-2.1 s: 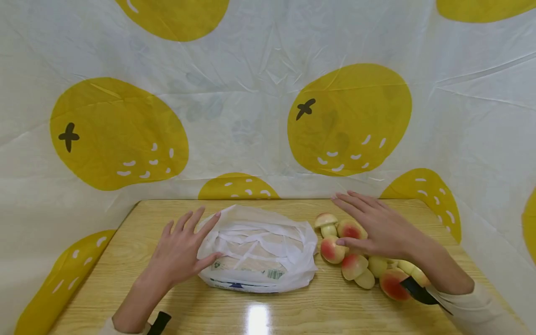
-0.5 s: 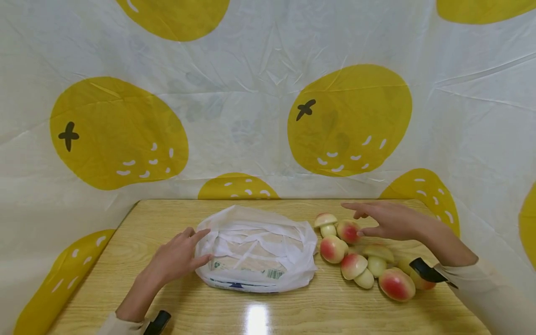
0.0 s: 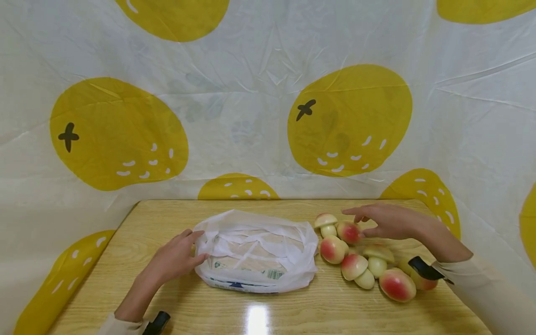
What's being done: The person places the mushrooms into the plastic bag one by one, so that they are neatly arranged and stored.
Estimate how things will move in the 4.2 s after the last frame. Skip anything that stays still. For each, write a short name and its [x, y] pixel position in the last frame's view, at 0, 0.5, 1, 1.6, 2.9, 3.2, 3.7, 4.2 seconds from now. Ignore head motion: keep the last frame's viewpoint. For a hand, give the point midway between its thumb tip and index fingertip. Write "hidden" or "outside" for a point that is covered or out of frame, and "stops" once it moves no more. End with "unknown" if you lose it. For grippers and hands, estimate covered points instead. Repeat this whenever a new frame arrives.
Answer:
red-capped toy mushroom: [350, 233] [350, 233] [350, 233] [352, 232] [353, 229] [354, 229] [352, 223] [348, 214]
right hand: [357, 226] [358, 230] [356, 232] [357, 232] [356, 228] [357, 228] [354, 222] [352, 212]

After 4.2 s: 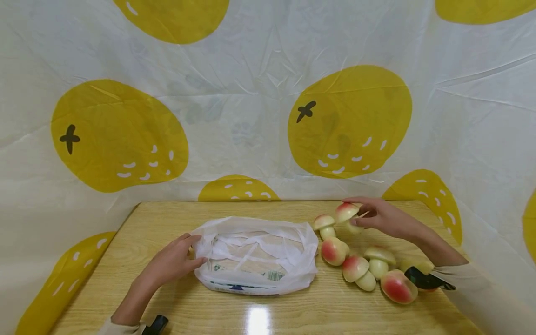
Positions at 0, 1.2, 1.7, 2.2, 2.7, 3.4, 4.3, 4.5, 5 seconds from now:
red-capped toy mushroom: [348, 216] [332, 206] [321, 205] [311, 207] [294, 210] [270, 219] [246, 234] [243, 237] [237, 241]
right hand: [352, 213] [337, 203] [326, 202] [314, 205] [298, 207] [272, 217] [248, 231] [244, 234] [236, 239]

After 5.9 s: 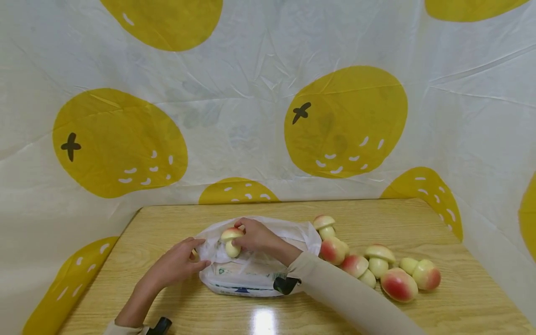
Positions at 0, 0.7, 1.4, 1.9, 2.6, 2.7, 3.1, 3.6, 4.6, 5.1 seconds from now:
red-capped toy mushroom: [325, 226] [325, 226] [325, 226] [325, 226] [325, 226] [325, 226] [325, 226] [322, 226] [322, 217] [315, 211]
right hand: [238, 237] [250, 238] [279, 233] [299, 229] [325, 228] [328, 228] [331, 229] [328, 226] [324, 216] [318, 208]

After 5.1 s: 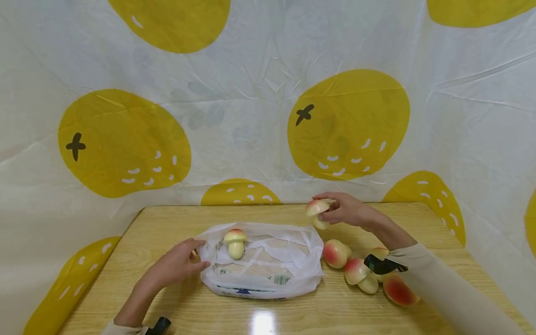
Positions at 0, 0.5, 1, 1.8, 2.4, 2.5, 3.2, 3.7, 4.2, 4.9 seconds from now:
red-capped toy mushroom: [318, 212] [308, 210] [300, 211] [285, 214] [273, 221] [271, 224] [264, 233] [261, 239] stops
right hand: [321, 210] [312, 209] [303, 210] [288, 214] [276, 221] [274, 223] [267, 232] [261, 237] stops

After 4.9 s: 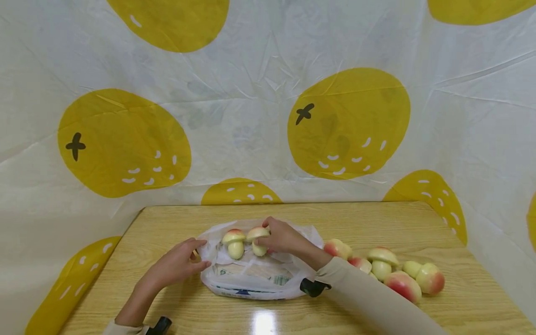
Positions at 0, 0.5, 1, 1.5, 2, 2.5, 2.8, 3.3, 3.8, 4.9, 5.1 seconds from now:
right hand: [263, 238] [266, 237] [276, 234] [292, 235] [306, 240] [322, 242] [332, 244] [341, 248] [338, 253] [342, 250] [342, 248]

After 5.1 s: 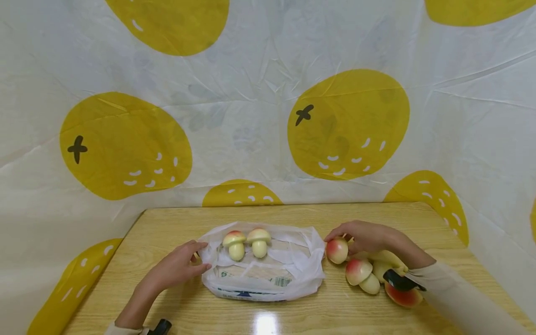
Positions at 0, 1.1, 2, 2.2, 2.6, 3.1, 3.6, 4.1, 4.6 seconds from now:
red-capped toy mushroom: [338, 250] [335, 236] [324, 222] [321, 220] [313, 220] [303, 223] [296, 228] [290, 233] [285, 237]
right hand: [343, 248] [337, 236] [330, 220] [326, 218] [318, 218] [308, 222] [298, 226] [292, 231] [288, 236]

